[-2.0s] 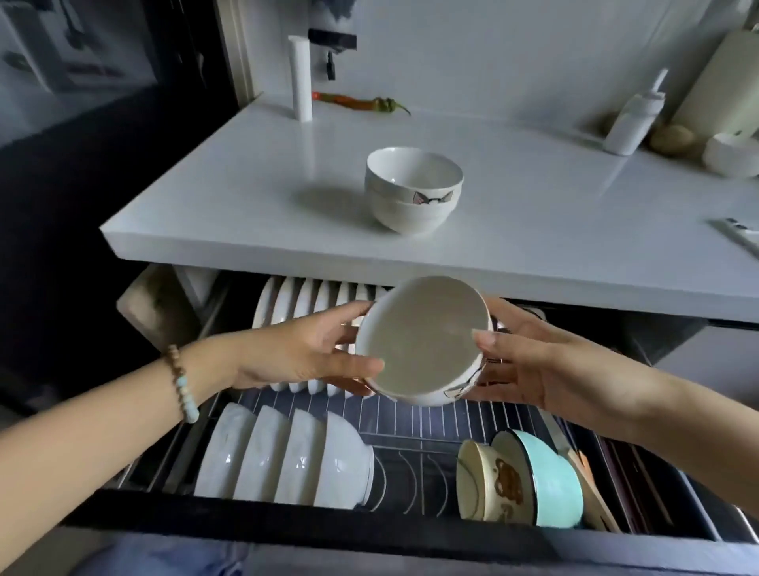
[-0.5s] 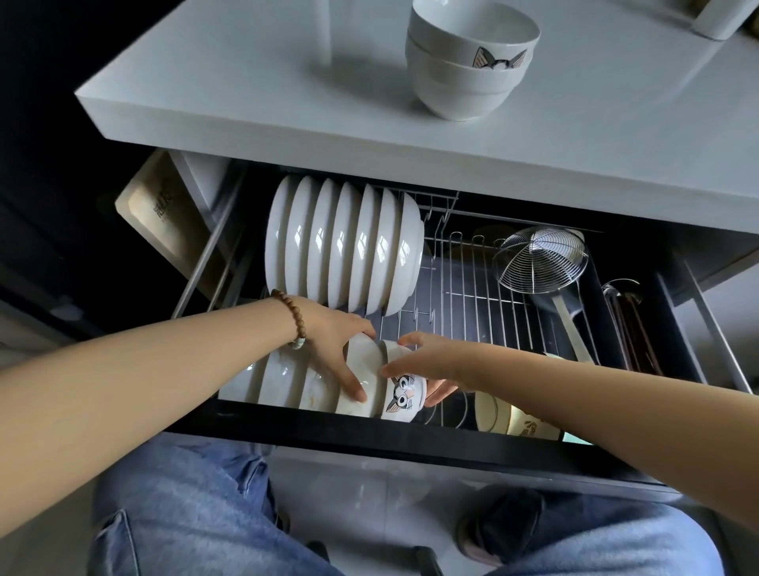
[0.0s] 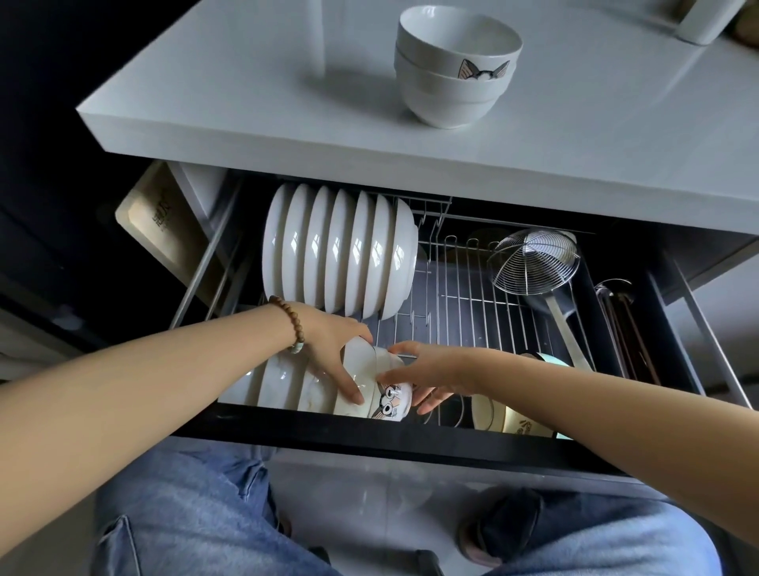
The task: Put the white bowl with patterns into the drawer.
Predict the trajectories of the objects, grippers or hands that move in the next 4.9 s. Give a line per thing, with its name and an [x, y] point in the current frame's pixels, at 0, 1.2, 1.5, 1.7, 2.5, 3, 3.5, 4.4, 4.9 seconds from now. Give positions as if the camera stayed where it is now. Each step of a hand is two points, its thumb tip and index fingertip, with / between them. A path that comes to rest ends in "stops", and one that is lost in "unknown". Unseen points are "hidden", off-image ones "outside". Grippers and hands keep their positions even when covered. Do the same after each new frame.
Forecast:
white bowl with cat pattern: [391, 387] [407, 342] [407, 342] [407, 342] [407, 342] [398, 388] [396, 387] stops
white bowl with cat pattern: [458, 50] [461, 46] [461, 15] outside [471, 326] [445, 376] [434, 388] [423, 389] [423, 390]
left hand: [364, 399]/[371, 347] [427, 9]/[416, 35] outside outside [423, 276]/[422, 306] [388, 407]/[394, 349] [388, 407]/[396, 352] [388, 411]/[411, 356] [383, 401]/[401, 349]
right hand: [378, 381]/[383, 356] [461, 83]/[479, 43] [453, 65]/outside outside [474, 308]/[466, 282] [423, 359]/[437, 331] [410, 369]/[425, 355] [399, 370]/[411, 362] [416, 372]/[424, 349]

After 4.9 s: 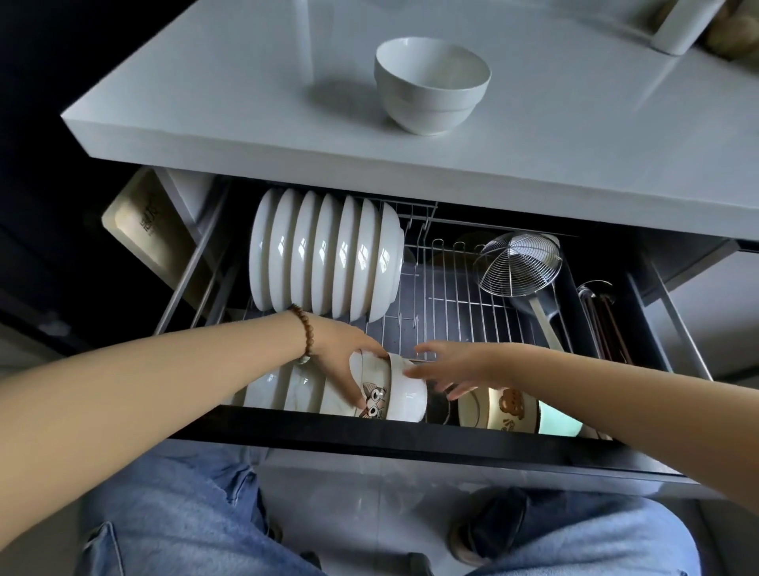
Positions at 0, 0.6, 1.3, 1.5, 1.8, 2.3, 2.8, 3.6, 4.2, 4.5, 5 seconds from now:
plain white bowl: [432, 84] [432, 84] [465, 142] [471, 274] [463, 334] [451, 356] [454, 377] [458, 391] [464, 379] [465, 391] [465, 394]
cream bowl with bear picture: [493, 409] [493, 409] [493, 409] [493, 409] [493, 409] [493, 409] [493, 409] [493, 409] [493, 409] [521, 399] [525, 398]
left hand: [369, 402]/[388, 351] [389, 61]/[392, 70] [415, 174]/[441, 156] [436, 289]/[447, 285] [416, 324]/[411, 336] [412, 406]/[409, 352] [454, 399]/[436, 326] [450, 407]/[439, 350] [454, 343]/[456, 349] [456, 360]/[457, 367] [453, 365]/[459, 372]
right hand: [402, 373]/[411, 350] [494, 72]/[493, 74] [540, 117]/[488, 106] [528, 254]/[481, 229] [459, 320]/[454, 289] [427, 345]/[433, 315] [436, 358]/[444, 340] [430, 370]/[445, 346] [448, 363]/[455, 323] [506, 405]/[482, 340] [497, 418]/[472, 353]

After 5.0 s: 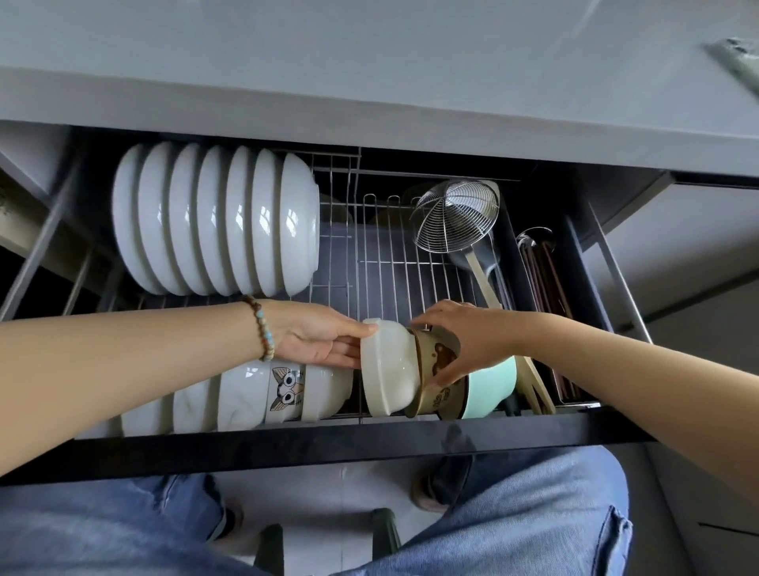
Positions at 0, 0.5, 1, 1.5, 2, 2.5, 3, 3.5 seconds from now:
cream bowl with bear picture: [435, 373] [428, 377] [423, 379] [422, 403] [435, 399] stops
black dish rack drawer: [344, 306] [344, 306] [344, 306] [344, 306] [344, 306] [344, 306] [344, 306] [352, 262]
left hand: [377, 336]/[385, 342] [381, 338]/[388, 345] [374, 342]/[383, 351] [394, 346]/[400, 352] [401, 351]/[405, 357] [337, 294]/[343, 285] [294, 265]/[292, 202] [293, 203]/[242, 50]
right hand: [426, 388]/[404, 319] [416, 403]/[401, 330] [411, 407]/[390, 325] [400, 408]/[376, 318] [396, 400]/[378, 327] [407, 333]/[393, 290] [370, 443]/[411, 314] [359, 320]/[415, 185]

